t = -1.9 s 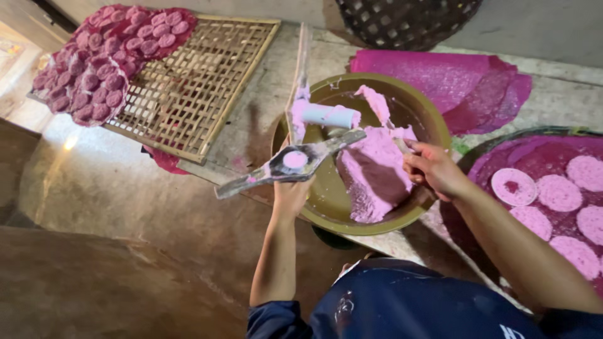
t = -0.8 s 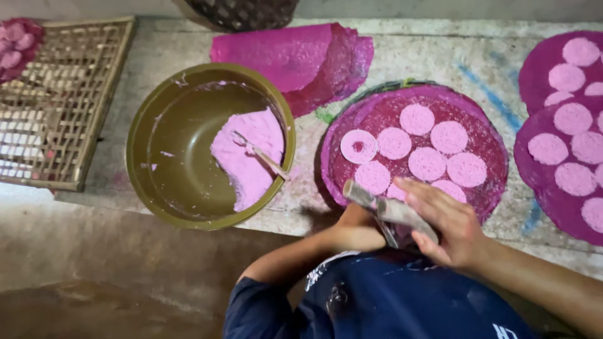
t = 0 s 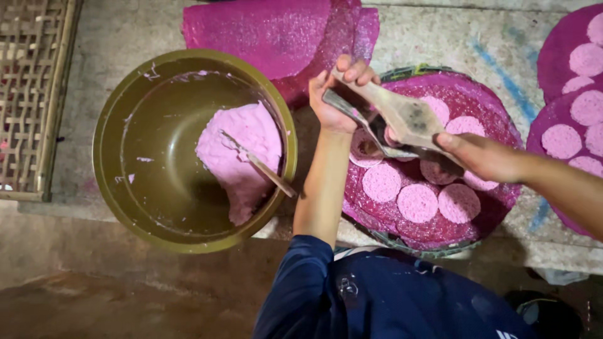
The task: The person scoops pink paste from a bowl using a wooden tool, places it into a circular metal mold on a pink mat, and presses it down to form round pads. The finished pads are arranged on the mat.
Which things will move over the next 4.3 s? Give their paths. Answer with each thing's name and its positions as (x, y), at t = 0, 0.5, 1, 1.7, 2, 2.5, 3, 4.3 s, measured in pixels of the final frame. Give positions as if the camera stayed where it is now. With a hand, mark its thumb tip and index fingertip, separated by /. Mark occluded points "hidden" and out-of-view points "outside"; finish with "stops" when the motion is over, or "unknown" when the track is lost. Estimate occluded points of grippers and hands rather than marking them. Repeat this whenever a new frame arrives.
wooden dough press with brass barrel: (400, 124) (392, 124) (420, 113) (530, 187) (470, 140) (273, 85) (293, 112) (293, 112)
circular ring mold: (366, 149) (366, 149) (366, 149) (365, 151) (340, 192) (305, 229) hidden hidden
pink mat with round pads: (431, 160) (431, 160) (431, 160) (431, 160) (431, 160) (431, 160) (415, 172) (584, 222)
left hand: (323, 74)/(339, 69) (320, 70)/(337, 68) (359, 149)/(350, 120) (368, 177)/(365, 124) (348, 225)/(326, 172) (314, 254)/(293, 218) (338, 239)/(334, 216) (521, 177)/(506, 169)
right hand: (444, 134)/(435, 161) (430, 138)/(428, 163) (446, 137)/(436, 155) (552, 238)/(500, 196) (474, 155)/(445, 156) (287, 117)/(302, 96) (488, 137)/(492, 127) outside

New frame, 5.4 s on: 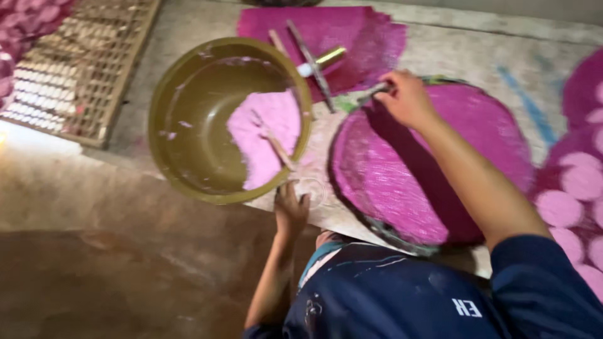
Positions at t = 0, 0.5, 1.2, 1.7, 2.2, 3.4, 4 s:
wooden dough press with brass barrel: (310, 67) (310, 67) (417, 96) (373, 120) (363, 122) (364, 111) (451, 116)
circular ring mold: (309, 192) (309, 192) (309, 192) (309, 192) (309, 192) (309, 192) (370, 164)
left hand: (308, 195)/(296, 180) (287, 193)/(282, 191) (357, 111)/(361, 99) (313, 73)/(326, 81) (311, 86)/(322, 94) (316, 69)/(329, 81) (360, 174)/(366, 122)
right hand: (378, 97)/(383, 81) (299, 99)/(321, 71) (453, 127)/(425, 145) (411, 138)/(423, 176) (391, 137)/(412, 167) (392, 131)/(406, 146) (472, 170)/(448, 161)

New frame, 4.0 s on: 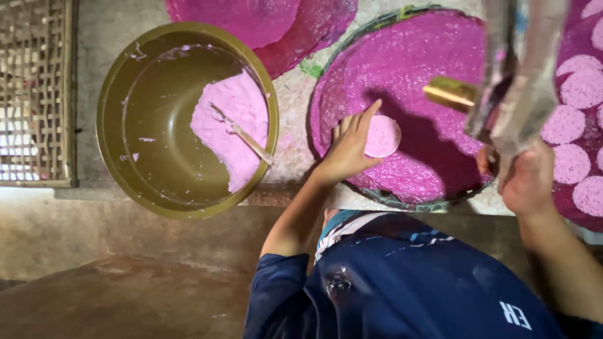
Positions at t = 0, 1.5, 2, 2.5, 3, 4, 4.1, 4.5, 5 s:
wooden dough press with brass barrel: (504, 94) (385, 298) (195, 231) (172, 223) (177, 225) (181, 202) (199, 198) (180, 206) (132, 213)
wooden spatula: (241, 134) (241, 134) (241, 134) (250, 106) (279, 161) (216, 192) (210, 199) (208, 198) (196, 155)
circular ring mold: (380, 137) (392, 98) (392, 98) (392, 98) (392, 98) (392, 98) (392, 98) hidden hidden
left hand: (380, 163)/(375, 102) (357, 323)/(362, 294) (145, 335)/(164, 300) (125, 260)/(100, 256) (129, 259)/(108, 258) (146, 252)/(124, 240) (158, 249)/(122, 232) (123, 254)/(75, 238) (80, 256)/(57, 259)
right hand: (536, 155)/(490, 136) outside (172, 212)/(114, 220) (210, 158)/(209, 144) (251, 198)/(230, 197) (164, 269)/(160, 249) (154, 276)/(138, 257) (151, 283)/(137, 256) (181, 256)/(124, 223)

